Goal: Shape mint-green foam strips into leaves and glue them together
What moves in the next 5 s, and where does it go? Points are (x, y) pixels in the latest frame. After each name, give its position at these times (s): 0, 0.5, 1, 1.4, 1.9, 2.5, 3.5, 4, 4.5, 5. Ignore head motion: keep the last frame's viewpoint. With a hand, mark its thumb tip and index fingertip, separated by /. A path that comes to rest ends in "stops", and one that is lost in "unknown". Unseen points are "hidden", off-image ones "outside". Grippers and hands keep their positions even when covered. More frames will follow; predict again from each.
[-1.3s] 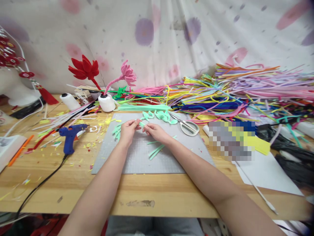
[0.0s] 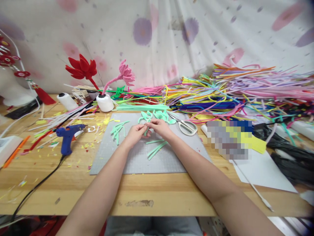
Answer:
right hand: (146, 123)/(148, 128) (148, 120)/(152, 125) (150, 121)/(151, 125) (149, 123)/(151, 126) (148, 123)/(151, 125) (147, 124)/(150, 122) (149, 123)/(152, 123) (147, 123)/(150, 123) (149, 122)/(151, 122) (148, 122)/(149, 126)

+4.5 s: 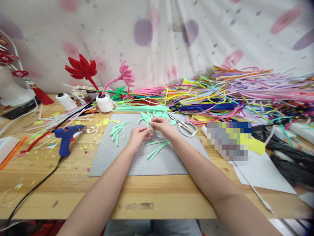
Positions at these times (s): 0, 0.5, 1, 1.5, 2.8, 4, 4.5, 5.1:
left hand: (153, 128)/(153, 129) (152, 127)/(153, 129) (149, 127)/(151, 128) (152, 128)/(150, 129) (151, 122)/(151, 127) (150, 127)/(149, 128) stops

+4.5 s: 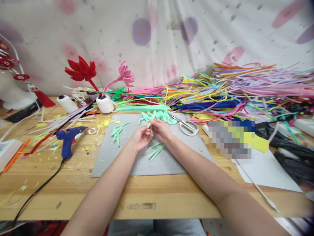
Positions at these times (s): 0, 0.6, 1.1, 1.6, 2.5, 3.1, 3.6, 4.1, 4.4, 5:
left hand: (149, 126)/(149, 126) (151, 127)/(150, 128) (150, 128)/(149, 130) (151, 128)/(151, 129) (150, 125)/(150, 127) (145, 124)/(143, 124) (145, 125)/(143, 123) (145, 125)/(143, 124) (144, 123)/(142, 123) (147, 123)/(142, 127)
right hand: (149, 120)/(153, 125) (149, 123)/(153, 127) (148, 124)/(151, 127) (148, 125)/(153, 127) (149, 123)/(153, 127) (146, 127)/(147, 130) (147, 126)/(147, 129) (147, 126)/(147, 127) (143, 129)/(146, 131) (144, 130)/(147, 133)

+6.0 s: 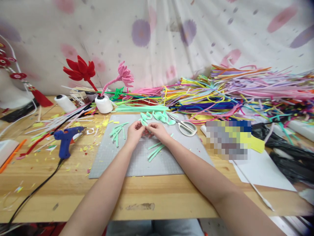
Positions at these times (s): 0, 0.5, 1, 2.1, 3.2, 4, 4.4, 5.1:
left hand: (147, 125)/(145, 124) (145, 127)/(146, 123) (145, 126)/(146, 124) (145, 122)/(147, 124) (142, 122)/(144, 124) (141, 123)/(140, 123) (144, 123)/(143, 123) (149, 125)/(144, 127)

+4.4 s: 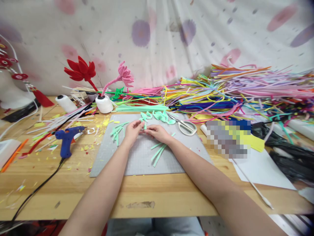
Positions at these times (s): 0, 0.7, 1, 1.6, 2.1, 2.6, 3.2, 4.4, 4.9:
mint-green strip leaf: (144, 125) (147, 127) (148, 125) (143, 117) (141, 114) (140, 122) (131, 127) (128, 128) hidden
small mint-green leaf: hidden hidden hidden hidden hidden (147, 116) (144, 115) (130, 127) hidden
small mint-green leaf: hidden hidden hidden hidden hidden hidden hidden (142, 119) (134, 127)
left hand: (144, 123)/(143, 123) (149, 124)/(145, 126) (151, 122)/(147, 125) (143, 114)/(140, 114) (141, 114)/(138, 110) (147, 120)/(143, 119) (130, 119)/(130, 120) (121, 117)/(128, 115) (125, 116)/(135, 116)
right hand: (145, 131)/(146, 135) (147, 130)/(147, 133) (147, 129)/(148, 133) (152, 124)/(151, 125) (152, 124)/(152, 123) (145, 130)/(144, 130) (144, 117)/(147, 111) (145, 119)/(142, 116) (145, 111)/(139, 109)

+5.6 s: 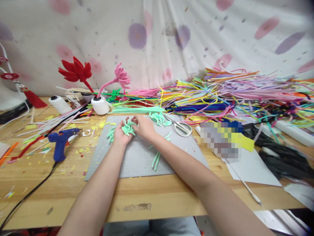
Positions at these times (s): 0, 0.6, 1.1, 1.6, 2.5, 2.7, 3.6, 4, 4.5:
mint-green strip: hidden hidden hidden hidden hidden hidden (125, 125) (146, 130) (136, 132)
left hand: (124, 121)/(128, 118) (128, 121)/(131, 119) (129, 120)/(137, 118) (137, 117)/(134, 114) (143, 123)/(144, 120) (148, 132)/(148, 133) (125, 123)/(126, 125) (147, 130)/(148, 132) (121, 127)/(117, 128)
right hand: (134, 123)/(134, 119) (156, 119)/(158, 122) (154, 119)/(157, 120) (166, 113)/(168, 109) (156, 134)/(153, 132) (153, 129)/(151, 128) (148, 126)/(147, 128) (146, 124)/(147, 125) (144, 128)/(146, 129)

